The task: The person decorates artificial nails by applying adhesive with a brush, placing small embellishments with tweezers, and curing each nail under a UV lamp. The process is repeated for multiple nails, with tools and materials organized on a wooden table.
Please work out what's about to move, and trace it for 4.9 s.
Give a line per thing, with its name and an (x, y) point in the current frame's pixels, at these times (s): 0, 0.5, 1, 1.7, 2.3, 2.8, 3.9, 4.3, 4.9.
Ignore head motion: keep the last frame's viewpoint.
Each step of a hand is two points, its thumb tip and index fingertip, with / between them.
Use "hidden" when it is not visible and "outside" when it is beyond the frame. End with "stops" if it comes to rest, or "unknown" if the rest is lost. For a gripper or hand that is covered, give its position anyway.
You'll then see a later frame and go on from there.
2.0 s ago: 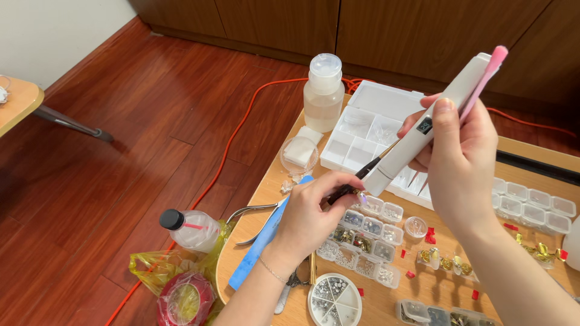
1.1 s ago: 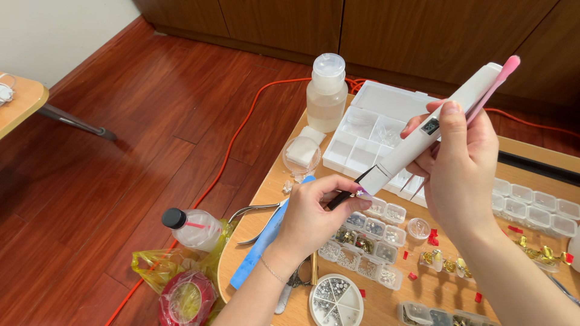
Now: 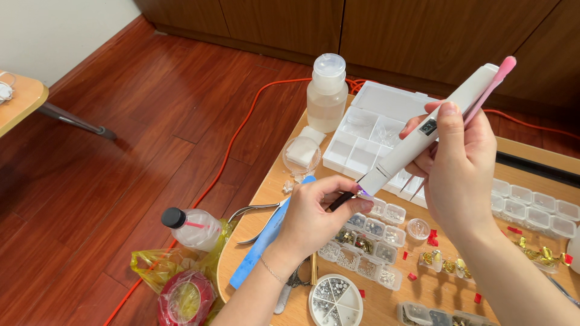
white pen-shaped UV lamp: (428, 129) (428, 129) (429, 128) (434, 126) (440, 122) (438, 122) (447, 122) (442, 122) (440, 123)
pink tweezers: (466, 121) (465, 121) (466, 121) (473, 118) (480, 116) (477, 117) (486, 120) (479, 119) (478, 121)
black and gold nail brush: (350, 192) (349, 192) (350, 192) (353, 188) (359, 187) (358, 185) (358, 177) (346, 191) (346, 192)
left hand: (370, 206)/(362, 197) (370, 206)/(363, 197) (370, 206)/(363, 196) (368, 203)/(364, 195) (371, 206)/(368, 195) (370, 204)/(368, 192) (364, 194)/(363, 184) stops
right hand: (448, 104)/(434, 113) (448, 104)/(435, 112) (449, 104)/(435, 112) (454, 100)/(438, 109) (461, 99)/(446, 105) (459, 100)/(442, 107) (467, 104)/(452, 106) (462, 103)/(448, 108) (461, 104)/(447, 109)

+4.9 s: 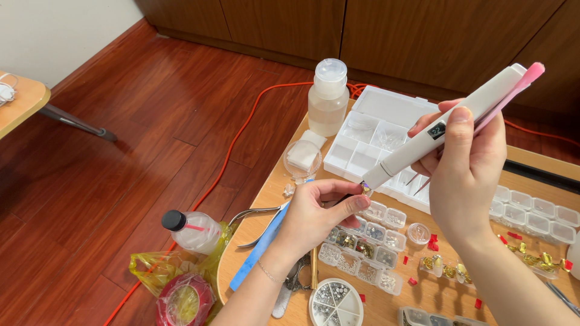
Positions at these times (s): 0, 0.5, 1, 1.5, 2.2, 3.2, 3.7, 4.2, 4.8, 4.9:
white pen-shaped UV lamp: (441, 128) (432, 131) (426, 134) (427, 135) (440, 128) (432, 132) (435, 131) (430, 133) (434, 130) (435, 130)
pink tweezers: (478, 126) (471, 123) (464, 127) (465, 127) (481, 122) (471, 125) (473, 125) (468, 126) (472, 125) (473, 124)
black and gold nail brush: (347, 196) (363, 177) (360, 180) (360, 181) (361, 177) (363, 178) (358, 177) (359, 177) (360, 182) (361, 182)
artificial nail on gold holder: (365, 188) (363, 195) (360, 198) (361, 200) (366, 194) (363, 196) (362, 197) (360, 196) (365, 197) (365, 197)
left hand: (366, 200)/(364, 191) (366, 206)/(364, 194) (364, 205)/(361, 197) (363, 206)/(363, 199) (360, 194)/(366, 192) (357, 200)/(364, 195) (357, 193)/(361, 194) (353, 194)/(361, 195) (361, 206)/(366, 196) (366, 209)/(368, 196)
right hand: (462, 109)/(448, 114) (452, 106)/(435, 114) (446, 110)/(431, 118) (447, 110)/(431, 119) (462, 105)/(444, 114) (453, 109)/(434, 115) (454, 110)/(437, 114) (448, 111)/(434, 118) (454, 110)/(437, 115) (454, 109)/(437, 115)

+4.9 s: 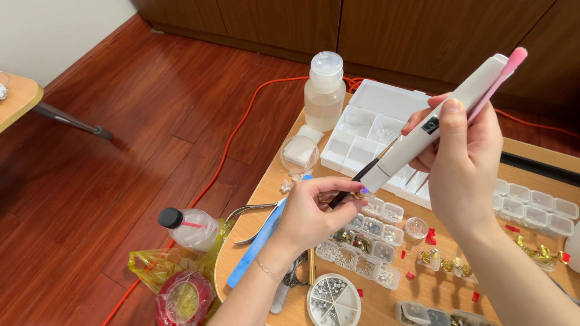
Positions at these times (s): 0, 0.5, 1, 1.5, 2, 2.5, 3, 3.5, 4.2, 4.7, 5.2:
white pen-shaped UV lamp: (432, 123) (433, 123) (433, 123) (436, 123) (437, 123) (431, 129) (428, 131) (428, 131) (429, 167) (414, 172) (409, 171)
pink tweezers: (471, 116) (472, 117) (472, 115) (478, 117) (479, 118) (473, 122) (469, 124) (469, 122) (437, 141) (412, 164) (418, 155)
black and gold nail brush: (358, 177) (355, 180) (350, 190) (344, 193) (356, 169) (349, 166) (349, 167) (349, 167) (332, 156) (335, 157) (352, 170)
artificial nail on gold holder: (362, 192) (362, 190) (360, 188) (359, 185) (359, 190) (356, 193) (355, 193) (356, 193) (342, 174) (345, 178) (360, 188)
left hand: (363, 204)/(365, 190) (364, 200)/(363, 191) (364, 195)/(363, 194) (364, 197)/(364, 195) (362, 194)/(359, 186) (354, 195)/(355, 189) (354, 193)/(354, 189) (354, 193)/(354, 189) (344, 179)/(341, 170) (344, 183)/(343, 173) (359, 193)/(360, 184)
right hand: (451, 101)/(435, 108) (452, 102)/(436, 109) (455, 101)/(437, 106) (459, 101)/(441, 106) (461, 101)/(443, 106) (454, 106)/(436, 113) (449, 107)/(433, 114) (449, 109)/(432, 113) (396, 155)/(410, 159) (380, 182)/(386, 165) (426, 152)/(406, 156)

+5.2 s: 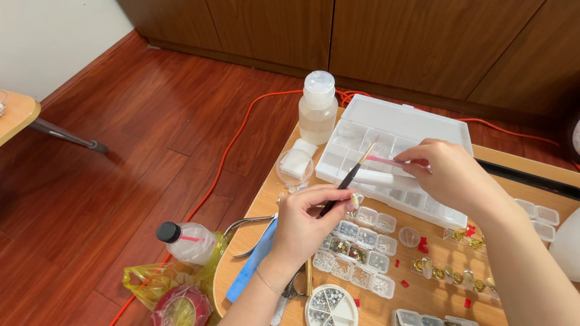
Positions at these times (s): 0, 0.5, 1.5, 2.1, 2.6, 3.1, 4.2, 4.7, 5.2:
black and gold nail brush: (346, 182) (345, 181) (479, 136) (472, 206) (476, 205) (499, 194) (479, 224) (471, 231) (470, 234)
artificial nail on gold holder: (354, 199) (354, 197) (357, 204) (371, 205) (371, 205) (368, 211) (369, 218) stops
left hand: (353, 204)/(354, 195) (351, 203)/(352, 194) (357, 211)/(359, 202) (369, 219)/(365, 211) (367, 219)/(364, 211) (364, 217)/(361, 212) (377, 228)/(365, 219) (379, 229)/(373, 223) (378, 232)/(367, 221)
right hand: (416, 164)/(397, 167) (412, 160)/(401, 162) (447, 151)/(445, 151) (446, 223)/(444, 221) (448, 222)/(446, 220) (467, 208)/(463, 204) (416, 218)/(436, 223) (400, 222)/(428, 229) (397, 221)/(426, 230)

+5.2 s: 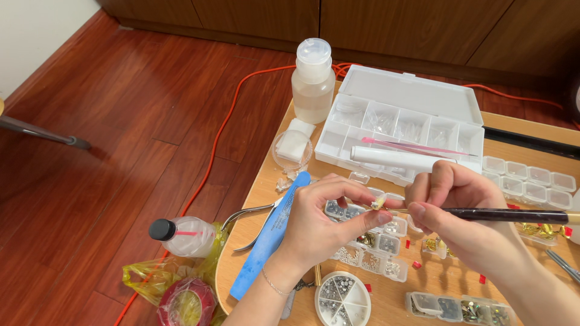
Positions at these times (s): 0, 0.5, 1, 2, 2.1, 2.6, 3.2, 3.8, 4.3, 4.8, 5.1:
pink tweezers: (417, 148) (417, 148) (417, 148) (417, 148) (417, 148) (417, 148) (417, 149) (416, 150) (412, 147) (416, 148) (450, 120)
black and gold nail brush: (497, 215) (495, 211) (494, 210) (495, 216) (497, 216) (540, 193) (371, 175) (344, 176) stops
artificial nail on gold holder: (379, 201) (378, 200) (378, 200) (376, 199) (376, 200) (368, 195) (365, 194) (347, 174) stops
left hand: (390, 217)/(377, 206) (388, 214)/(375, 205) (387, 216)/(376, 203) (386, 216)/(373, 203) (387, 214)/(374, 202) (379, 205)/(368, 198) (372, 210)/(368, 201) (353, 186)/(351, 182) stops
right hand: (411, 204)/(444, 212) (415, 199)/(446, 208) (415, 199)/(443, 205) (412, 203)/(439, 215) (409, 202)/(440, 215) (454, 176)/(470, 164) (388, 165)/(370, 156) (427, 151)/(426, 156) (429, 155)/(421, 154) (426, 161)/(429, 154) (449, 139)/(455, 144)

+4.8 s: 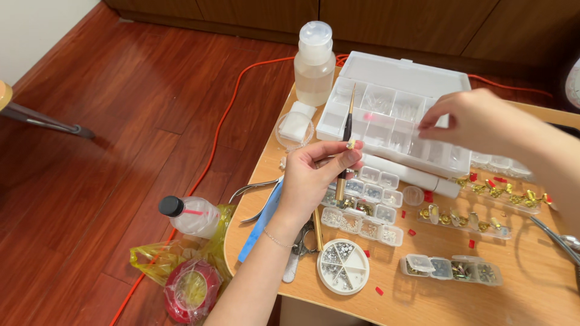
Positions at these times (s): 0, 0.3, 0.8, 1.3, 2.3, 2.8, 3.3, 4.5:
pink tweezers: (412, 128) (445, 98) (445, 104) (463, 147) (407, 253) (407, 254) (425, 228) (416, 211)
black and gold nail brush: (346, 145) (346, 145) (346, 146) (343, 136) (309, 220) (312, 218) (321, 202) (329, 196)
artificial nail on gold holder: (351, 144) (352, 147) (349, 149) (356, 135) (322, 230) (325, 230) (331, 218) (335, 215)
left hand: (355, 153)/(355, 148) (358, 154)/(355, 152) (357, 158)/(354, 155) (361, 146)/(358, 141) (327, 244)/(323, 231) (329, 245)/(325, 232) (339, 230)/(332, 219) (346, 226)/(334, 217)
right hand: (422, 139)/(424, 133) (443, 116)/(448, 121) (434, 120)/(438, 137) (462, 146)/(440, 144) (377, 275)/(368, 272) (377, 274)/(370, 273) (410, 239)/(394, 227) (385, 226)/(368, 210)

